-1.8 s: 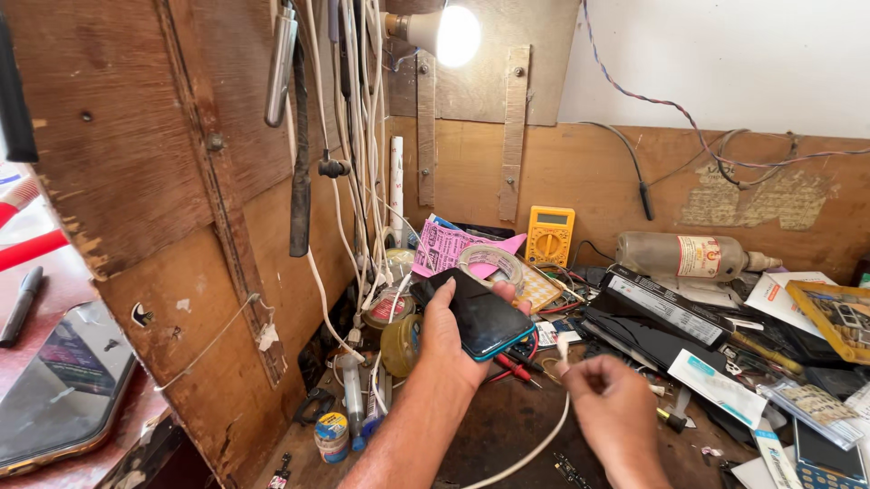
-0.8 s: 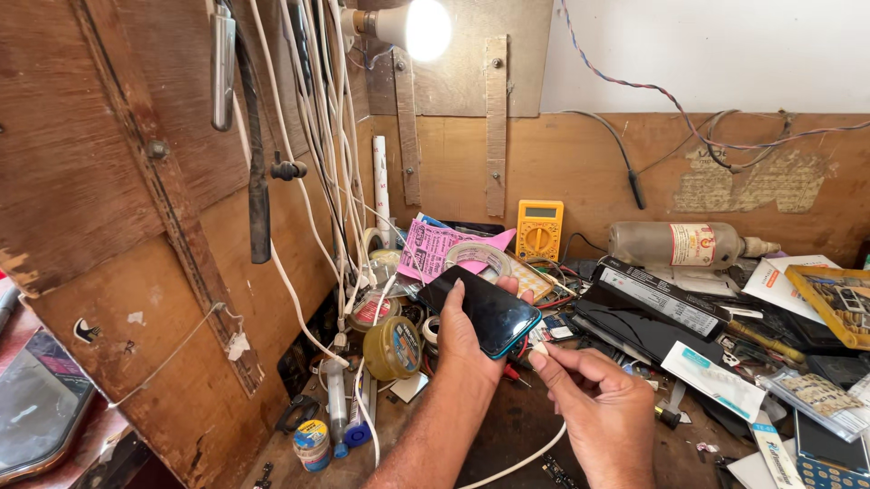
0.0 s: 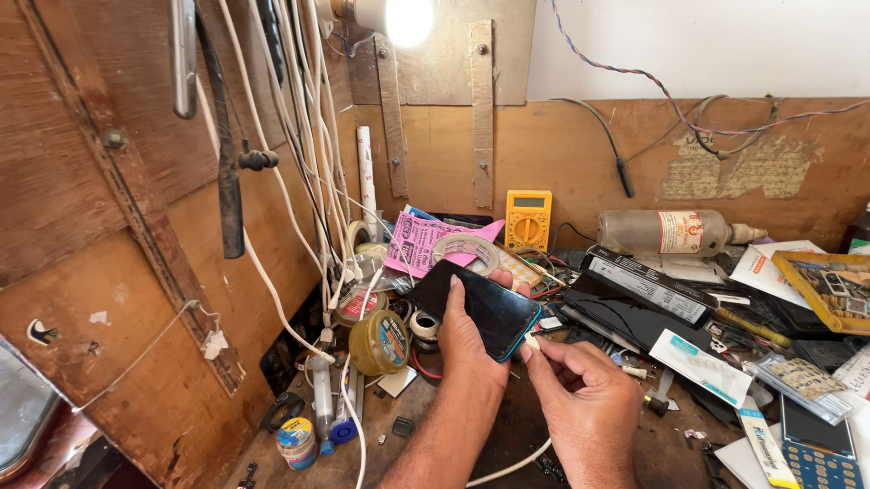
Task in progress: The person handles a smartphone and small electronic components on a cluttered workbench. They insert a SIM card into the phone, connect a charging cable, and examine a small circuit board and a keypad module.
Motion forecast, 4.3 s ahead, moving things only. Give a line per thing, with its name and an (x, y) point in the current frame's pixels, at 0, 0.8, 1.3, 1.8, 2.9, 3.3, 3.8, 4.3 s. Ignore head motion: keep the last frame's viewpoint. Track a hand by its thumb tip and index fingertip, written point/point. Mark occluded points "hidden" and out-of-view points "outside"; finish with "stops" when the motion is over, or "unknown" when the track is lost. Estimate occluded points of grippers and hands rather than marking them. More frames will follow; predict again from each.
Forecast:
black smartphone with teal edge: (480, 310) (477, 313) (483, 311) (498, 315) (501, 317) (469, 281) (430, 268) (424, 282)
white charging cable: (537, 454) (546, 468) (555, 420) (553, 428) (547, 427) (528, 392) (492, 384) (495, 391)
left hand: (453, 278)/(486, 274) (444, 278)/(494, 284) (421, 285)/(510, 283) (439, 283)/(527, 290) (442, 282)/(524, 285) (420, 236)/(475, 256) (396, 218)/(425, 233) (409, 240)/(412, 249)
right hand: (530, 353)/(537, 339) (521, 372)/(528, 361) (556, 333)/(554, 348) (565, 325)/(552, 348) (573, 328)/(556, 350) (584, 326)/(563, 353) (578, 325)/(558, 353) (576, 326)/(555, 355)

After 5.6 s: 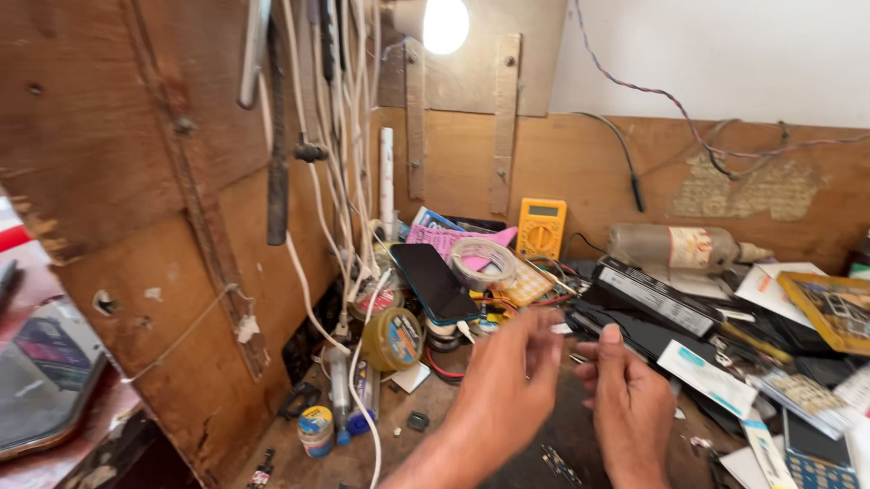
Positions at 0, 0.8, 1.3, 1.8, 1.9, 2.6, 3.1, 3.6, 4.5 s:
small black circuit board: (559, 463) (566, 393) (570, 358) (572, 360) (572, 359) (568, 348) (565, 344) (560, 341) (557, 343)
left hand: (547, 352)/(544, 329) (571, 388)/(572, 386) (554, 346)/(565, 343) (554, 342)/(564, 350) (555, 342)/(564, 353) (554, 350)/(550, 325) (549, 345)/(541, 316) (544, 342)/(539, 317) (541, 330)/(545, 317)
right hand: (610, 334)/(582, 352) (633, 337)/(601, 348) (589, 353)/(584, 359) (594, 352)/(589, 354) (593, 351)/(589, 352) (591, 353)/(585, 345) (589, 352)/(582, 342) (583, 351)/(577, 340) (576, 351)/(564, 345)

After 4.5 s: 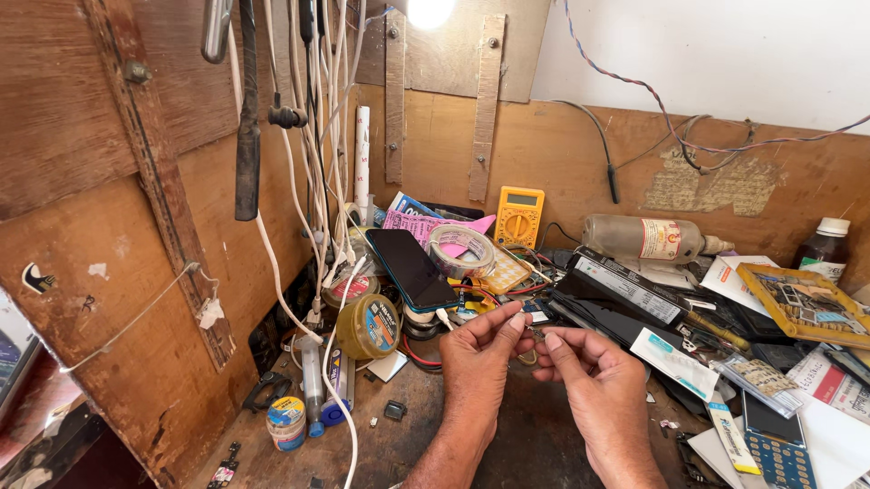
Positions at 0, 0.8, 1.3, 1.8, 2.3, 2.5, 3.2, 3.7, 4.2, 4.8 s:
left hand: (518, 317)/(522, 305) (519, 322)/(521, 302) (525, 324)/(528, 308) (527, 330)/(532, 313) (525, 324)/(528, 309) (526, 326)/(529, 311) (530, 333)/(536, 318) (518, 324)/(520, 310) (523, 324)/(527, 310) (526, 325)/(531, 312)
right hand: (552, 338)/(540, 332) (546, 342)/(541, 333) (546, 346)/(543, 337) (549, 350)/(547, 347) (544, 347)/(542, 337) (545, 348)/(544, 339) (549, 352)/(546, 350) (559, 343)/(563, 342) (579, 338)/(580, 335) (577, 341)/(578, 340)

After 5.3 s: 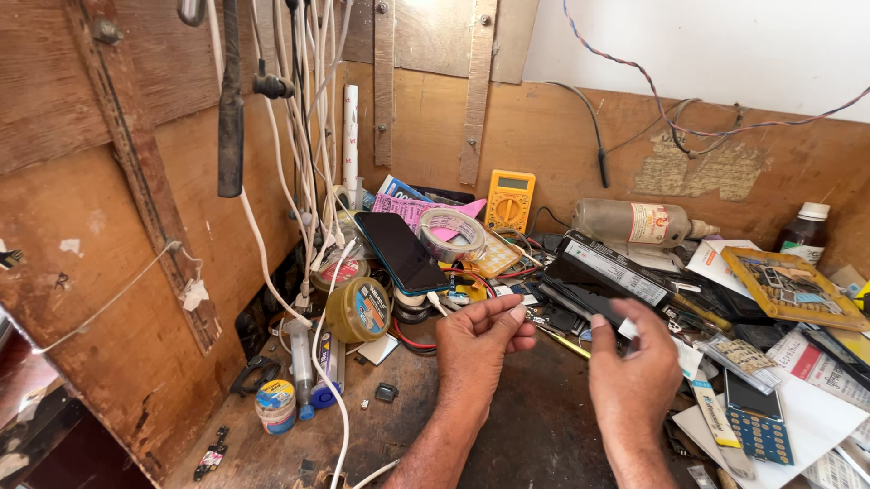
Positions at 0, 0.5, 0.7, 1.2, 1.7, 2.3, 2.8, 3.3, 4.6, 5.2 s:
small black circuit board: (526, 315) (534, 318) (531, 316) (545, 324) (546, 325) (543, 323) (544, 354) stops
left hand: (519, 309)/(523, 299) (520, 309)/(522, 301) (518, 304)/(526, 303) (528, 315)/(529, 327) (530, 315)/(530, 324) (525, 310)/(527, 311) (512, 296)/(513, 306) (530, 309)/(524, 310) (440, 479)/(451, 463) outside/(324, 467)
right hand: (599, 318)/(616, 304) (552, 320)/(548, 310) (553, 321)/(549, 315) (565, 316)/(558, 322) (564, 316)/(557, 328) (560, 321)/(558, 317) (562, 333)/(565, 332) (559, 326)/(565, 327) (554, 320)/(560, 318) (533, 327)/(544, 336)

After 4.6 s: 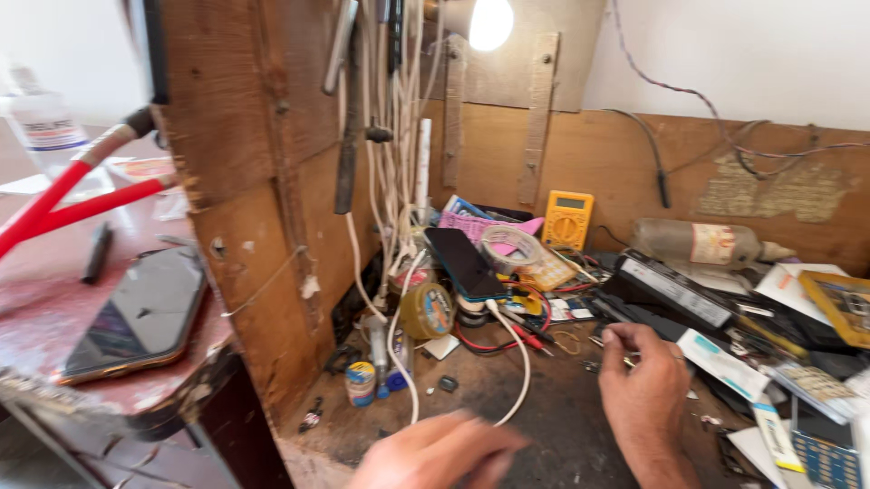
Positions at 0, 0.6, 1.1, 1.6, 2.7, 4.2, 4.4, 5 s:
blue keypad module with screen: (824, 455) (824, 455) (824, 455) (824, 455) hidden (760, 370) (647, 364) (569, 360)
left hand: (494, 458)/(505, 445) (383, 466)/(392, 448) outside/(471, 482) (567, 419)/(580, 371) (581, 368)/(589, 339) (573, 358)/(582, 334) (578, 345)/(580, 331) (554, 333)/(548, 323)
right hand: (609, 333)/(615, 332) (586, 337)/(598, 347) (595, 363)/(603, 366) (612, 362)/(619, 359) (789, 431)/(862, 452) (776, 365)/(784, 348) (661, 359)/(673, 343) (601, 381)/(619, 372)

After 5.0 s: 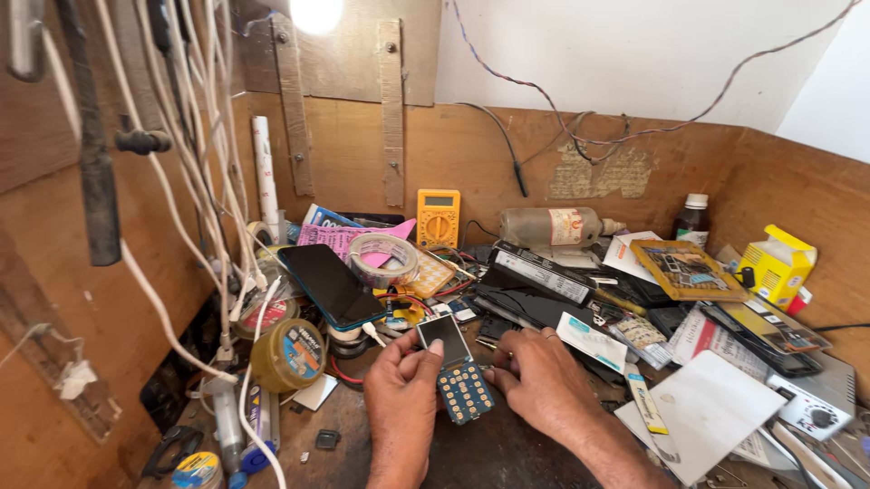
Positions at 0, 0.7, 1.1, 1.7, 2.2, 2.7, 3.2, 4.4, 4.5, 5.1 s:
blue keypad module with screen: (455, 369) (471, 360) (467, 360) (465, 359) (470, 360) stops
left hand: (437, 343)/(431, 331) (473, 373)/(460, 339) (462, 372)/(452, 337) (457, 368)/(445, 328) (465, 372)/(453, 322) (469, 369)/(471, 335) (468, 369)/(473, 338) (455, 356)/(452, 339) (450, 349)/(454, 340) (462, 370)/(450, 335)
right hand: (489, 378)/(503, 365) (580, 341)/(595, 349) (580, 332)/(593, 331) (487, 373)/(488, 373) (498, 369)/(495, 366) (496, 372)/(493, 369) (498, 374)/(493, 371) (492, 370)/(491, 366) (490, 368)/(490, 365) (500, 367)/(493, 364)

